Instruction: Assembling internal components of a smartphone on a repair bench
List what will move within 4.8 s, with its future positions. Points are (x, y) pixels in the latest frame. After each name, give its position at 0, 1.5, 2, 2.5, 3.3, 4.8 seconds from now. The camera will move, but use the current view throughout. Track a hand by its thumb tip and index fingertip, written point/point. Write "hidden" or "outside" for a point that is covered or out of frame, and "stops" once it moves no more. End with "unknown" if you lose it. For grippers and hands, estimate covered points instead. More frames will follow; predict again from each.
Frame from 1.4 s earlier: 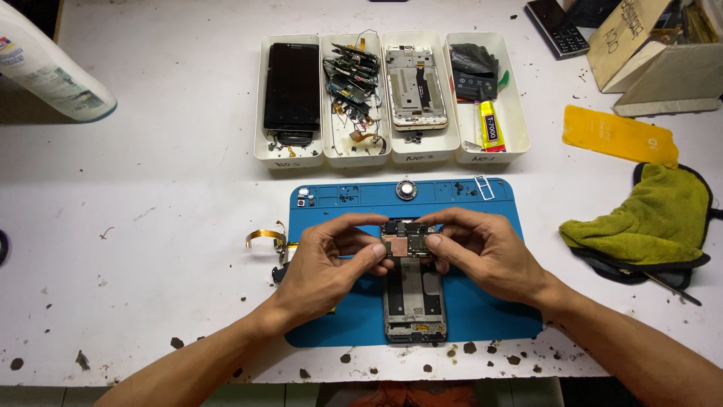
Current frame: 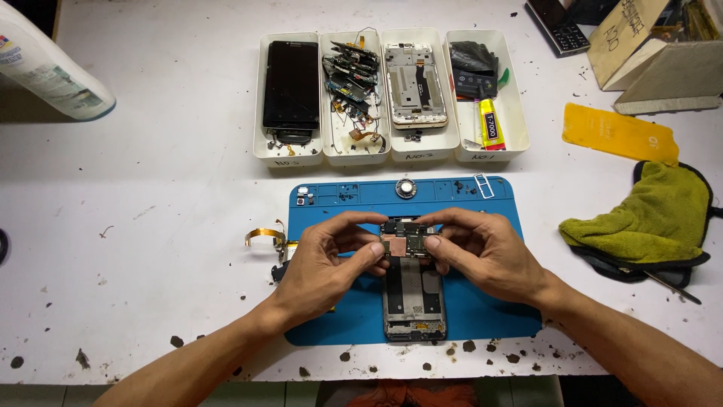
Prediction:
phone motherboard with copper shielding: (407, 240) (410, 250) (422, 247) (410, 232) (417, 229) (417, 230)
left hand: (381, 247)/(390, 217) (394, 276)/(408, 242) (400, 285)/(420, 239) (394, 283)/(415, 238) (286, 180)/(293, 154) (368, 309)/(403, 303)
right hand: (431, 243)/(414, 223) (419, 248)/(407, 227) (427, 243)/(412, 217) (426, 249)/(411, 221) (433, 233)/(420, 200) (436, 235)/(421, 204)

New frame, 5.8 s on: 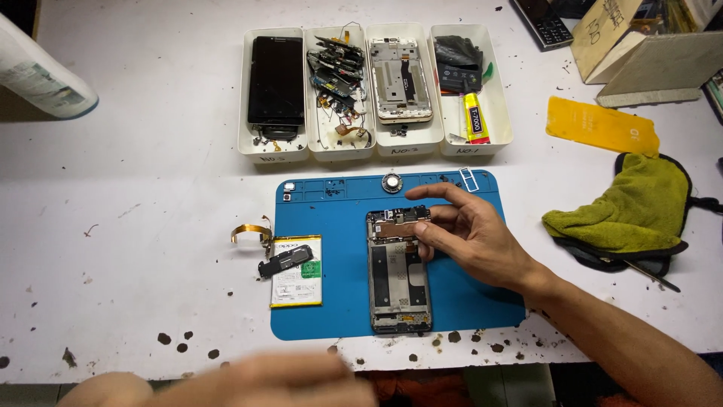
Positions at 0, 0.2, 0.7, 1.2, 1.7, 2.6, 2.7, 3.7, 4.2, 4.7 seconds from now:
phone motherboard with copper shielding: (400, 225) (399, 224) (399, 226) (396, 226) (404, 220) (366, 186) (363, 186) (384, 217) stops
right hand: (420, 229)/(407, 194) (416, 227)/(402, 196) (418, 230)/(406, 194) (416, 231)/(403, 196) (422, 225)/(410, 190) (363, 197)/(373, 200) (382, 202)/(380, 200) (437, 177)/(433, 165) (432, 181)/(429, 173) (431, 184)/(426, 174)

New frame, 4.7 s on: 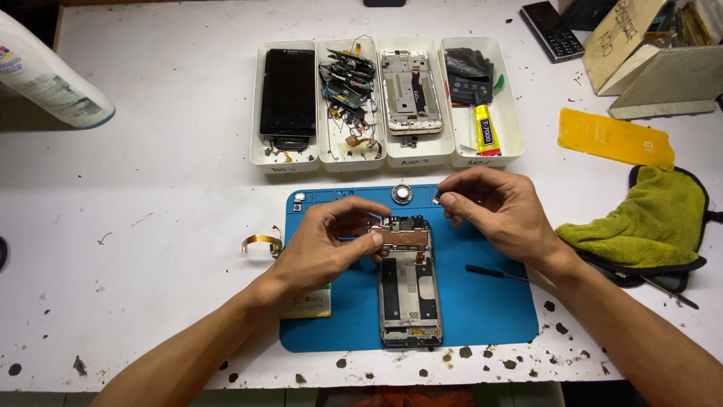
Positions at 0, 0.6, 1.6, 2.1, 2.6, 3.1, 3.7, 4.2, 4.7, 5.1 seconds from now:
phone motherboard with copper shielding: (401, 234) (401, 236) (393, 236) (398, 241) (404, 243) (408, 252) (408, 241) (410, 235) (401, 246) (394, 243)
tiny camera module: (437, 200) (436, 201) (431, 207) (431, 211) (414, 218) (411, 232) (421, 222) (426, 210) (417, 212) (425, 216)
left hand: (381, 238)/(391, 212) (378, 239)/(385, 214) (371, 230)/(379, 214) (376, 231)/(390, 232) (379, 235)/(393, 236) (385, 244)/(397, 244) (387, 243)/(408, 242) (385, 241)/(403, 226) (392, 245)/(402, 214) (385, 241)/(390, 211)
right hand: (445, 197)/(440, 187) (444, 200)/(439, 187) (437, 204)/(429, 193) (438, 212)/(429, 199) (429, 240)/(419, 211) (426, 250)/(417, 233) (428, 239)/(424, 222) (424, 235)/(426, 208) (424, 230)/(420, 206) (434, 222)/(426, 208)

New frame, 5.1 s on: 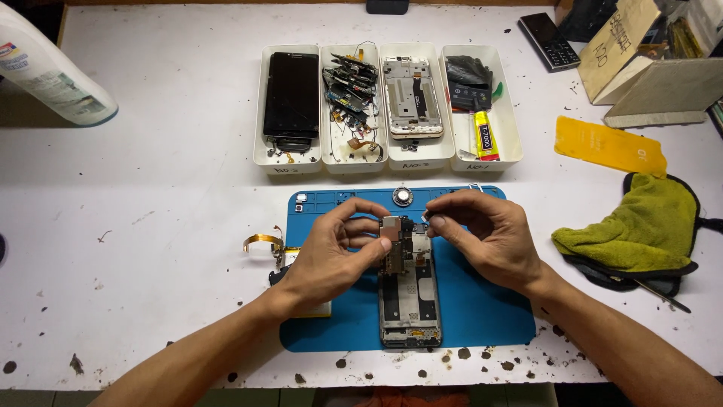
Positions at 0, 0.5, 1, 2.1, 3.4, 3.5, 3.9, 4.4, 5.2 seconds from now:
tiny camera module: (426, 218) (415, 227) (410, 232) (401, 240) hidden hidden hidden hidden hidden
right hand: (435, 224)/(427, 210) (427, 229)/(419, 218) (420, 235)/(412, 227) (411, 241)/(402, 235) (416, 241)/(408, 227) (421, 235)/(411, 220) (411, 245)/(401, 228) (408, 250)/(400, 233) (402, 261)/(399, 220)

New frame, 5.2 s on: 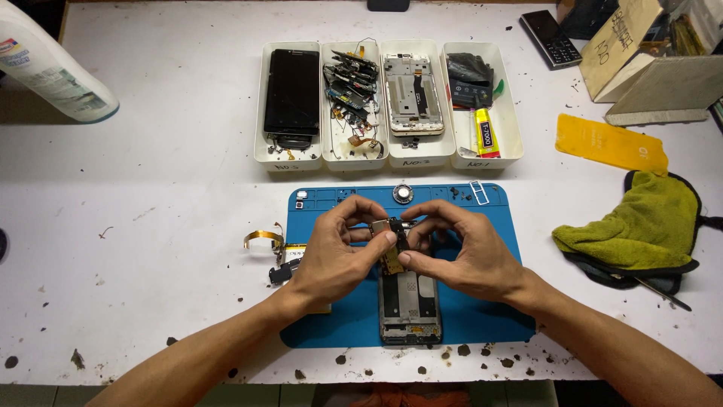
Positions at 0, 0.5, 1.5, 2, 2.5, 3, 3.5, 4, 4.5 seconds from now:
phone motherboard with copper shielding: (391, 244) (402, 246) (400, 241) (400, 240) (398, 240) (403, 233) stops
left hand: (388, 235)/(388, 217) (386, 236)/(379, 213) (385, 241)/(378, 214) (385, 239)/(374, 212) (385, 237)/(375, 211) (356, 186)/(357, 202) (373, 221)/(381, 205) (374, 227)/(374, 200) (371, 227)/(368, 195)
right hand: (402, 257)/(399, 216) (415, 247)/(407, 203) (413, 245)/(407, 198) (417, 245)/(409, 199) (416, 247)/(409, 199) (425, 235)/(418, 190) stops

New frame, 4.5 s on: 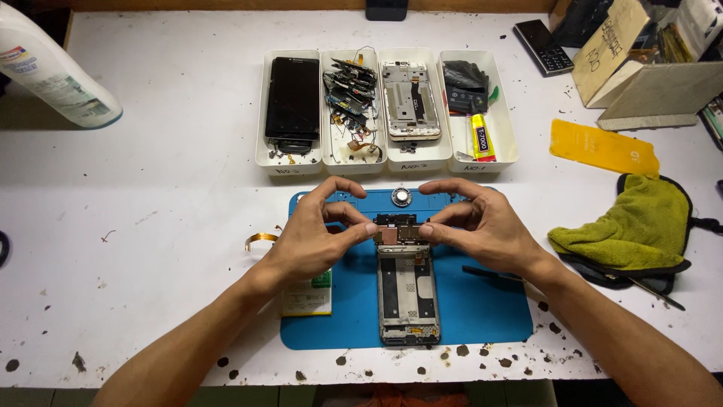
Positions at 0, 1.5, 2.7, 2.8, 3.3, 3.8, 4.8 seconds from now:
left hand: (370, 229)/(367, 197) (366, 223)/(362, 197) (352, 204)/(354, 181) (356, 207)/(357, 183) (361, 207)/(365, 196) (374, 224)/(374, 200) (375, 227)/(372, 199)
right hand: (426, 234)/(419, 190) (431, 209)/(424, 211) (430, 213)/(425, 226) (431, 213)/(426, 225) (429, 213)/(425, 226) (429, 214)/(424, 227) (409, 250)/(417, 195)

